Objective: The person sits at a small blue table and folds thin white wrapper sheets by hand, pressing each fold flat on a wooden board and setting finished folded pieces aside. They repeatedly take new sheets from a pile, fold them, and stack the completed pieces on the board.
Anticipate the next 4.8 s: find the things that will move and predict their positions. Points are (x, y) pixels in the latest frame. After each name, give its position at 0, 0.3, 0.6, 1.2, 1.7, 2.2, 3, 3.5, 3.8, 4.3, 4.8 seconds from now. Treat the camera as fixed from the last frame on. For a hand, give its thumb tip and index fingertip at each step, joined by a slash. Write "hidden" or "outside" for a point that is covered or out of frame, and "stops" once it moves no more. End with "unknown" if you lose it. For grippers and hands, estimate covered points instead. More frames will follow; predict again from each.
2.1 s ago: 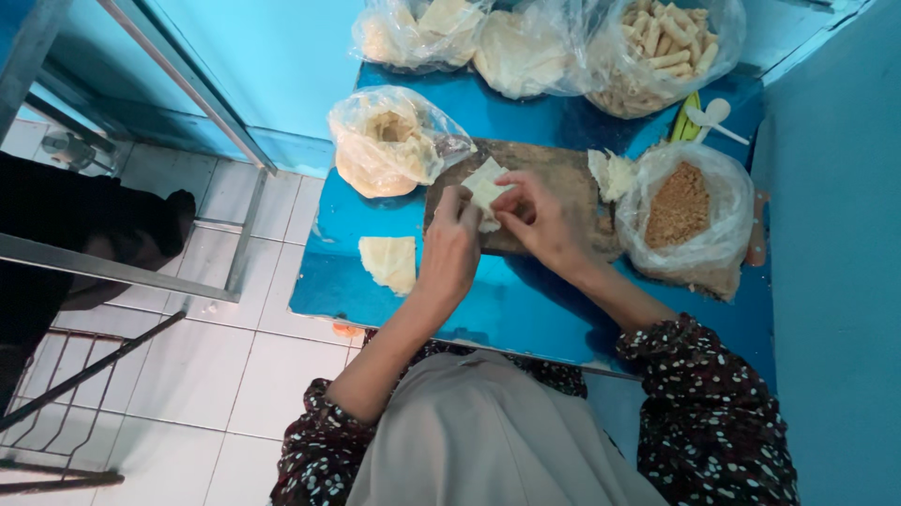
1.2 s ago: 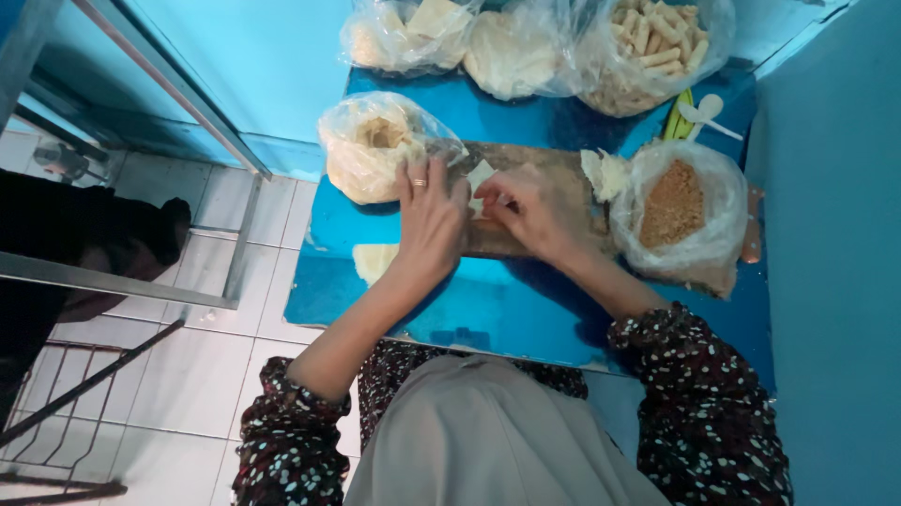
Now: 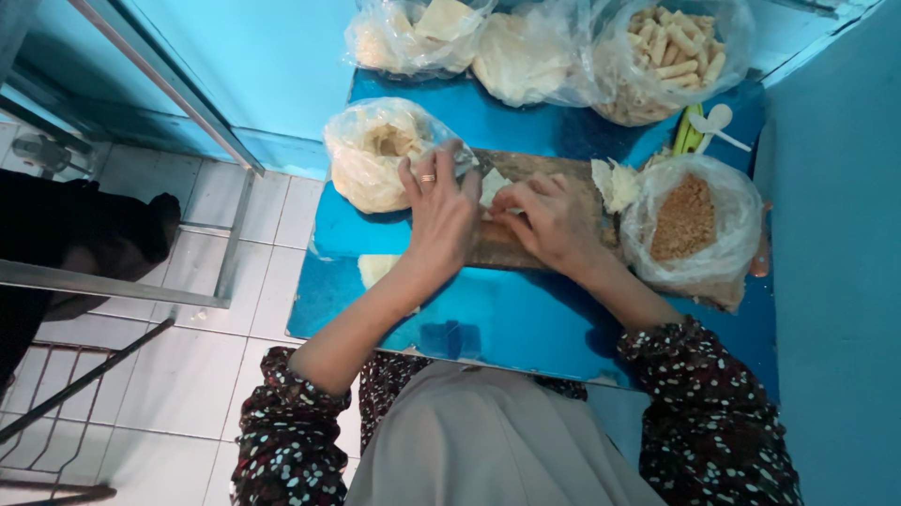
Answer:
white wrapper sheet for a small roll: (490, 201) (490, 206) (491, 207) (493, 210) (488, 201) (486, 190) (492, 179) (486, 174) (536, 152) (737, 2) (712, 39)
left hand: (477, 204)/(471, 182) (476, 215)/(471, 205) (477, 206)/(475, 199) (474, 215)/(474, 207) (477, 205)/(474, 199) (472, 194)/(479, 167) (474, 224)/(469, 213) (473, 222)/(470, 208) (475, 223)/(469, 217) (478, 224)/(475, 213) (480, 235)/(478, 231)
right hand: (498, 219)/(501, 204) (493, 206)/(500, 188) (498, 213)/(499, 203) (494, 204)/(506, 190) (494, 199)/(498, 190) (491, 193)/(489, 180) (496, 192)/(497, 182) (496, 181)/(496, 158) (543, 161)/(560, 121) (740, 16)/outside (730, 16)/outside

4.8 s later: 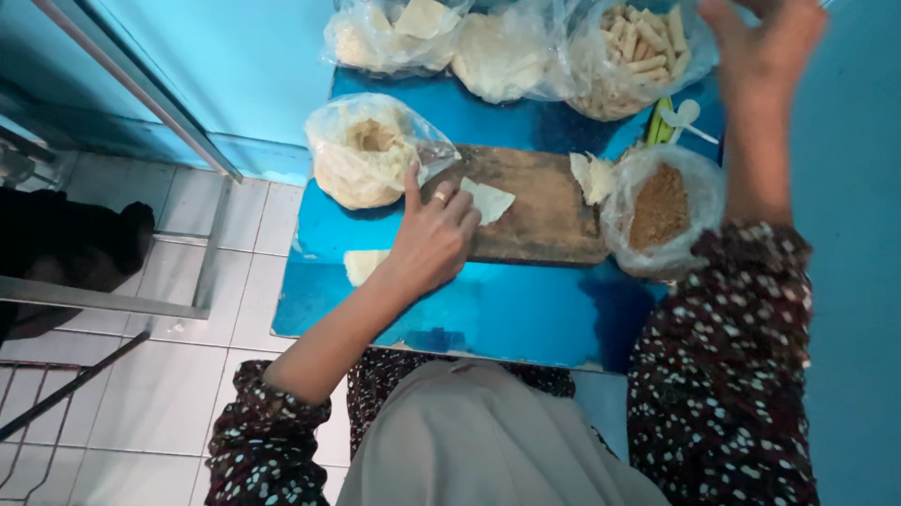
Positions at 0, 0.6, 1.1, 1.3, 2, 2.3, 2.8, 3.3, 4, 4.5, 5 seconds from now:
white wrapper sheet for a small roll: (487, 201) (491, 218) (478, 222) (471, 220) (479, 226) (482, 225) (486, 225) (475, 223) (472, 213) stops
left hand: (464, 229)/(462, 225) (465, 236)/(477, 219) (459, 239)/(438, 227) (461, 242)/(446, 231) (450, 239)/(449, 226) (455, 233)/(457, 219) (466, 233)/(472, 214) (462, 239)/(464, 228) (466, 230)/(459, 219) (462, 233)/(458, 227) (471, 227)/(462, 219)
right hand: (695, 11)/outside (635, 228)/(642, 176) (500, 220)/(512, 153) (471, 237)/(463, 195) (504, 220)/(505, 183) (510, 222)/(512, 179) (505, 224)/(507, 181) (492, 233)/(490, 195) (482, 227)/(482, 201) (487, 233)/(488, 211) (484, 235)/(486, 213)

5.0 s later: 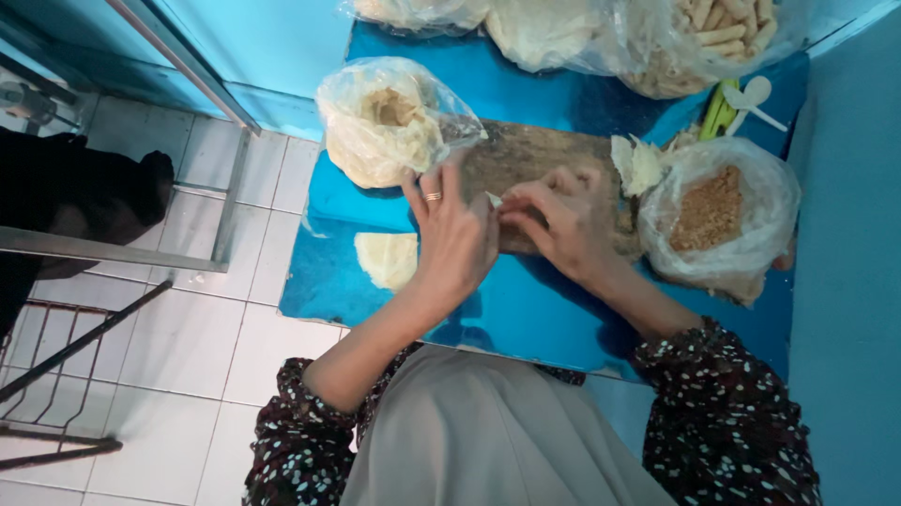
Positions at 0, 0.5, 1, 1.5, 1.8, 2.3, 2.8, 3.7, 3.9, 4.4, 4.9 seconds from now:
white wrapper sheet for a small roll: (493, 202) (493, 207) (491, 202) (487, 200) (504, 200) (509, 201) (491, 219) (479, 219) stops
left hand: (493, 214)/(484, 205) (484, 222)/(479, 213) (482, 217)/(483, 206) (453, 175)/(462, 128) (476, 200)/(481, 183) (490, 215)/(485, 201) (464, 228)/(466, 214) (458, 225)/(463, 213) (451, 222)/(466, 199) (449, 224)/(457, 206) (457, 219)/(458, 204)
right hand: (507, 224)/(511, 200) (498, 224)/(505, 202) (508, 207)/(502, 185) (494, 188)/(493, 171) (530, 191)/(527, 150) (535, 202)/(527, 138) (517, 225)/(508, 181) (488, 217)/(477, 182) (491, 220)/(477, 189) (478, 209)/(473, 188) (482, 199)/(478, 166)

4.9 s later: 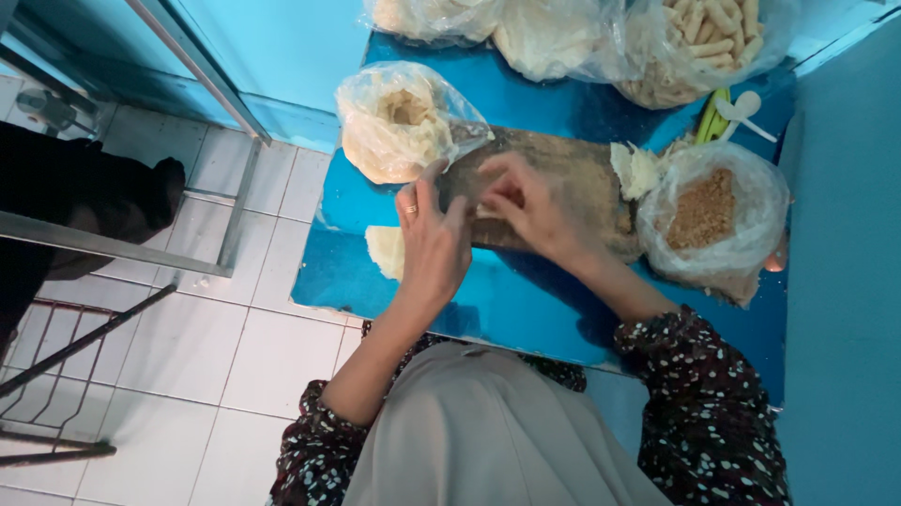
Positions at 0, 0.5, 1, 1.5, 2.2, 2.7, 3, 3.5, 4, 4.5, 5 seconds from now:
white wrapper sheet for a small roll: (484, 211) (492, 208) (489, 210) (490, 208) (489, 208) (485, 206) (486, 206) (484, 203) (486, 198) (487, 199) (481, 190)
left hand: (465, 216)/(466, 201) (470, 224)/(478, 213) (467, 227)/(480, 216) (464, 228)/(479, 217) (483, 224)/(483, 212) (468, 225)/(476, 214) (472, 215)/(475, 204) (473, 211)/(474, 197) (469, 200)/(472, 179) (446, 168)/(456, 137) (452, 175)/(456, 149)
right hand: (488, 198)/(485, 166) (528, 211)/(534, 179) (522, 209)/(526, 177) (522, 205)/(523, 176) (510, 210)/(512, 183) (501, 217)/(500, 205) (501, 216)/(501, 201) (495, 216)/(494, 200) (491, 198)/(492, 177) (507, 175)/(500, 157) (492, 193)/(494, 152)

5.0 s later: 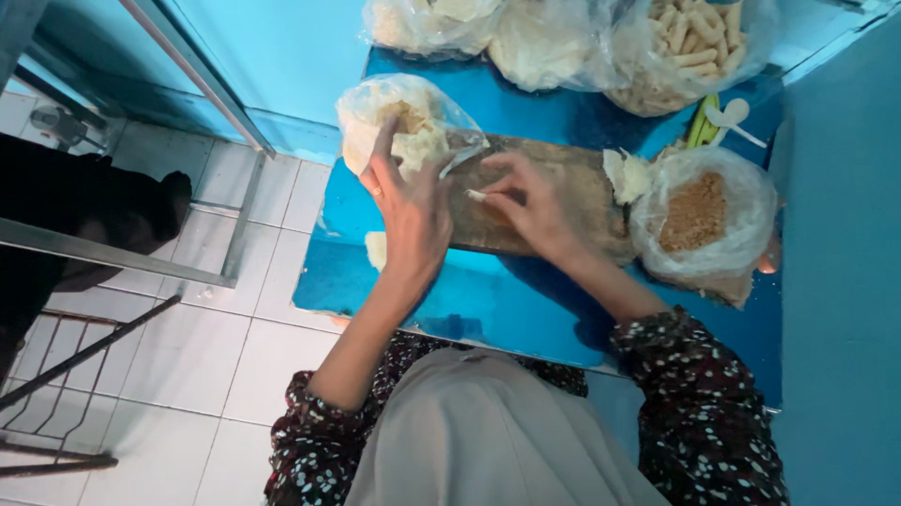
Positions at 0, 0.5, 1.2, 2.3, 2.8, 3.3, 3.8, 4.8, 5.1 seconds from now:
white wrapper sheet for a small roll: (477, 195) (501, 209) hidden hidden hidden hidden hidden hidden hidden
stack of white wrapper sheets: (376, 249) (376, 249) (376, 249) (496, 208) (524, 226) (475, 211) (476, 215) (475, 241) (472, 253)
left hand: (448, 181)/(452, 156) (496, 216)/(492, 198) (385, 251)/(356, 230) (456, 261)/(435, 215) (487, 243)/(503, 227) (454, 230)/(471, 213) (481, 245)/(471, 204) (453, 238)/(469, 201) (422, 231)/(469, 199)
right hand: (489, 199)/(490, 159) (504, 219)/(499, 175) (621, 92)/(650, 52) (501, 201)/(495, 158) (541, 217)/(521, 174) (509, 232)/(509, 195) (488, 239)/(489, 176) (487, 250)/(480, 189) (511, 239)/(501, 208)

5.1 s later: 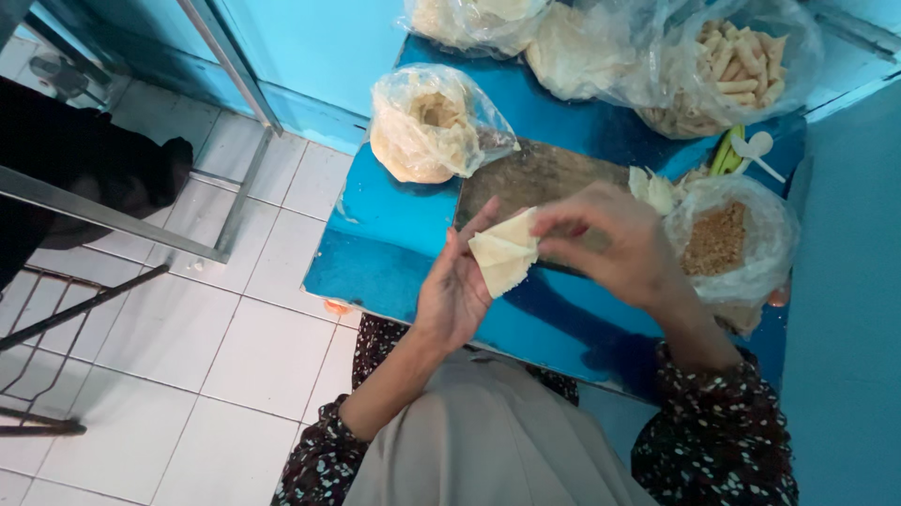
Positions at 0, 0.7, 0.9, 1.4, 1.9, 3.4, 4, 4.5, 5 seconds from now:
stack of white wrapper sheets: (503, 257) (488, 263) (467, 260) (474, 267) (481, 267) (504, 284) (469, 277) (483, 266) (449, 283)
single thin white wrapper sheet: hidden (574, 195) (585, 156) (551, 184) (527, 199) (542, 195) stops
left hand: (446, 228)/(494, 201) (474, 291)/(473, 208) (454, 287)/(453, 206) (457, 292)/(463, 214) (467, 285)/(473, 211) (500, 301)/(490, 218) (460, 280)/(455, 210) (464, 290)/(465, 199) (442, 278)/(448, 221)
right hand: (540, 247)/(535, 214) (583, 181)/(587, 151) (579, 164)/(603, 128) (571, 182)/(580, 149) (542, 222)/(533, 197) (518, 266)/(505, 236) (540, 234)/(524, 210) (552, 224)/(555, 187) (573, 192)/(574, 168)

